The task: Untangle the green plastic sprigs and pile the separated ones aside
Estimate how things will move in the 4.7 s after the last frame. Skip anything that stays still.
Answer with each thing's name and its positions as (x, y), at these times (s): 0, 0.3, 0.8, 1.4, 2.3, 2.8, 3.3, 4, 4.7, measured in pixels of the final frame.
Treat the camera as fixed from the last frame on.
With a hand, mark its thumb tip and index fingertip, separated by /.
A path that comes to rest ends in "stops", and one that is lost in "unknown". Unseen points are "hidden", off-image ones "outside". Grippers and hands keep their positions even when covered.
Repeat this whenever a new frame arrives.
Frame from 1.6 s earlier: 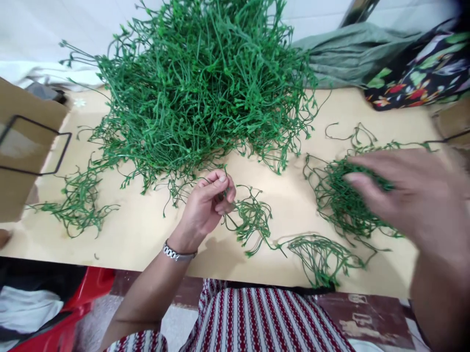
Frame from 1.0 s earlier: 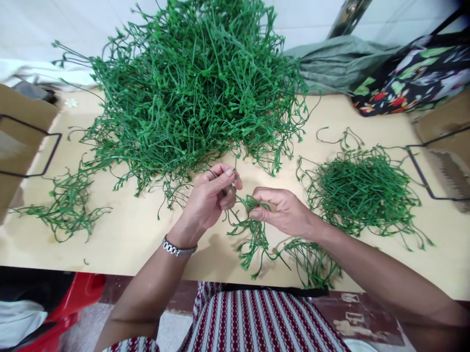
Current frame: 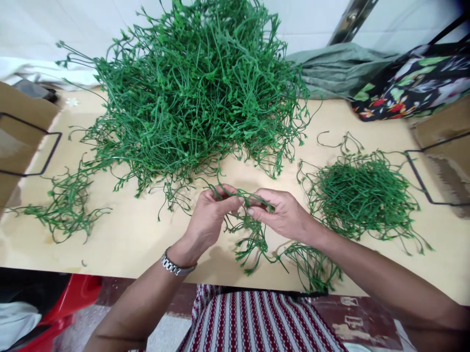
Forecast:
green plastic branched sprig: (239, 205) (237, 207) (236, 205) (236, 212) (215, 206) (145, 224) (110, 210) stops
bunch of green plastic strands: hidden hidden hidden (253, 210) (243, 181) (249, 198) (247, 198) (292, 165) hidden
left hand: (246, 200)/(238, 199) (242, 201)/(236, 197) (249, 203)/(246, 204) (244, 211)/(239, 207) (233, 193)/(234, 209) (182, 208)/(177, 211) (113, 185)/(124, 186) (256, 217)/(261, 209) (257, 201)/(262, 200)
right hand: (250, 211)/(255, 215) (251, 217)/(244, 204) (247, 213)/(232, 198) (256, 203)/(253, 207) (250, 183)/(247, 178) (254, 199)/(252, 198) (254, 202)/(254, 199) (283, 171)/(275, 183) (306, 205)/(293, 172)

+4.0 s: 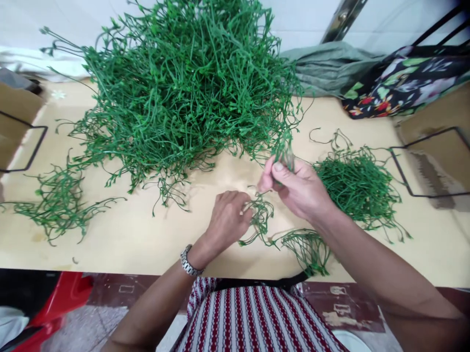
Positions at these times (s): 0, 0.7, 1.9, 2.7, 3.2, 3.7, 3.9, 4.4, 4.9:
green plastic branched sprig: (305, 249) (305, 249) (268, 244) (257, 242) (256, 242) (262, 250) (256, 250) (257, 246) (260, 244)
bunch of green plastic strands: hidden hidden hidden hidden (271, 199) (274, 199) (292, 194) hidden hidden
left hand: (250, 211)/(255, 204) (251, 195)/(256, 194) (248, 200)/(249, 207) (250, 204)/(250, 209) (254, 210)/(253, 219) (256, 228)/(251, 242) (252, 220)/(249, 230) (259, 207)/(254, 213) (262, 206)/(256, 208)
right hand: (274, 164)/(267, 176) (296, 197)/(284, 165) (259, 201)/(251, 184) (259, 200)/(256, 201) (270, 203)/(267, 204) (293, 192)/(287, 199) (308, 189)/(298, 196) (258, 214)/(260, 220) (259, 209)/(253, 209)

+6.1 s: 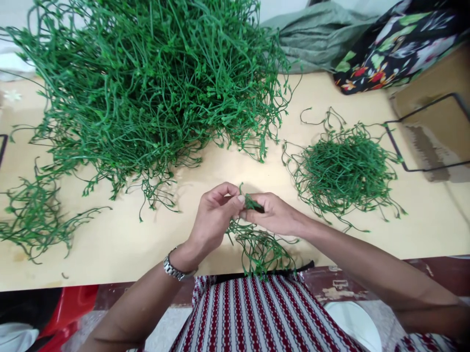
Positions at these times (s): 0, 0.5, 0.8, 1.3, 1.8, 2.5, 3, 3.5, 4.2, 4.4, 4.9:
green plastic branched sprig: (256, 240) (259, 238) (260, 239) (243, 243) (246, 234) (240, 229) (243, 221) (246, 226) (242, 239) (240, 237) (243, 232)
bunch of green plastic strands: hidden (247, 200) (242, 202) (267, 196) (314, 172) hidden hidden hidden hidden hidden hidden
left hand: (249, 198)/(242, 203) (234, 198)/(228, 198) (238, 196)/(228, 198) (207, 209)/(199, 219) (224, 192)/(218, 196) (208, 182)/(205, 187) (213, 177)/(207, 180) (216, 176)/(211, 181) (213, 172)/(207, 178) (214, 170)/(209, 176) (213, 167)/(208, 171)
right hand: (239, 215)/(237, 219) (249, 206)/(251, 212) (240, 213)/(246, 212) (267, 202)/(279, 210) (304, 174)/(317, 188) (279, 201)/(275, 201) (316, 151)/(311, 153) (264, 194)/(268, 193) (220, 226)/(215, 164) (228, 219)/(215, 184) (227, 206)/(227, 213)

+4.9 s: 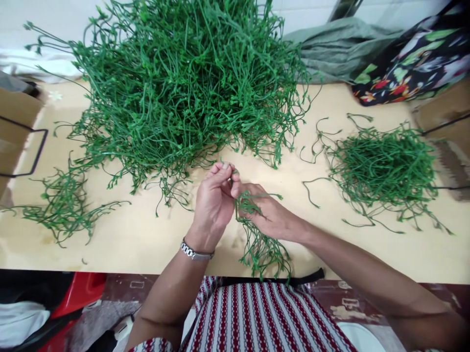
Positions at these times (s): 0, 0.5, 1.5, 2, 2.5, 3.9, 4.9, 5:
green plastic branched sprig: (257, 235) (252, 241) (254, 235) (254, 233) (254, 225) (237, 220) (242, 233) (241, 233)
left hand: (232, 169)/(227, 172) (225, 166)/(216, 170) (227, 161)/(219, 164) (228, 155)/(224, 164) (187, 164)/(190, 172) (236, 209)/(237, 217) (241, 223)/(246, 210) (242, 224)/(249, 219)
right hand: (242, 208)/(241, 215) (241, 219)/(247, 229) unknown

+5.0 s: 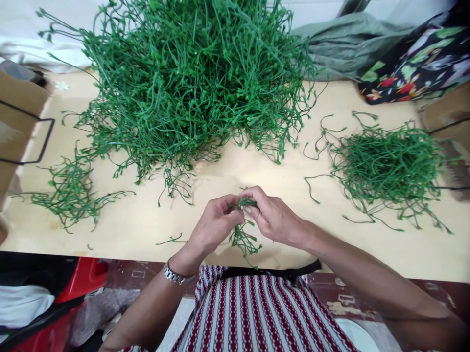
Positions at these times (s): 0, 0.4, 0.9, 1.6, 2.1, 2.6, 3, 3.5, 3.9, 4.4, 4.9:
green plastic branched sprig: (243, 223) (243, 223) (257, 221) (252, 216) (268, 197) (290, 183) (283, 208) (281, 228) (278, 241) (282, 243) (278, 222)
left hand: (244, 214)/(251, 210) (239, 211)/(244, 208) (252, 208)/(249, 210) (250, 212)/(248, 216) (277, 207)/(272, 224) (306, 212)/(306, 226) (270, 182)/(263, 192) (275, 190)/(264, 202) (276, 196)/(263, 206) (278, 198)/(266, 207) (282, 193)/(271, 206)
right hand: (250, 209)/(242, 200) (249, 207)/(255, 210) (246, 220)/(247, 219) (252, 210)/(251, 212) (257, 178)/(263, 186) (278, 170)/(280, 177) (275, 200)/(275, 199) (278, 219)/(287, 227) (272, 240)/(281, 244) (285, 251)/(282, 249) (273, 218)/(276, 222)

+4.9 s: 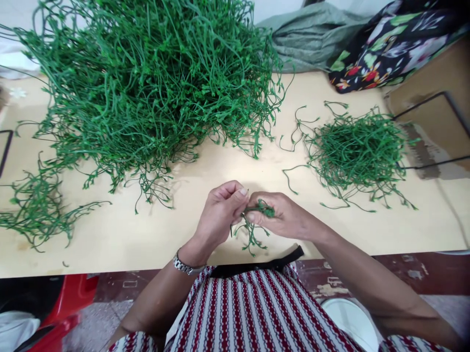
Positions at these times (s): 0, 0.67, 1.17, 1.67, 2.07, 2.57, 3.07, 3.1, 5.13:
green plastic branched sprig: (251, 219) (212, 211) (232, 213) (241, 208) (238, 197) (241, 211) (231, 206) (231, 206) (20, 211)
bunch of green plastic strands: (263, 209) (350, 224) hidden hidden hidden hidden hidden hidden hidden
left hand: (252, 191)/(243, 204) (211, 201)/(207, 213) (222, 180)/(216, 191) (229, 172)/(224, 188) (227, 174)/(228, 163) (232, 206)/(239, 212) (235, 193)/(231, 200) (235, 192)/(231, 199) (20, 190)/(5, 180)
right hand: (247, 215)/(252, 219) (292, 224)/(294, 236) unknown

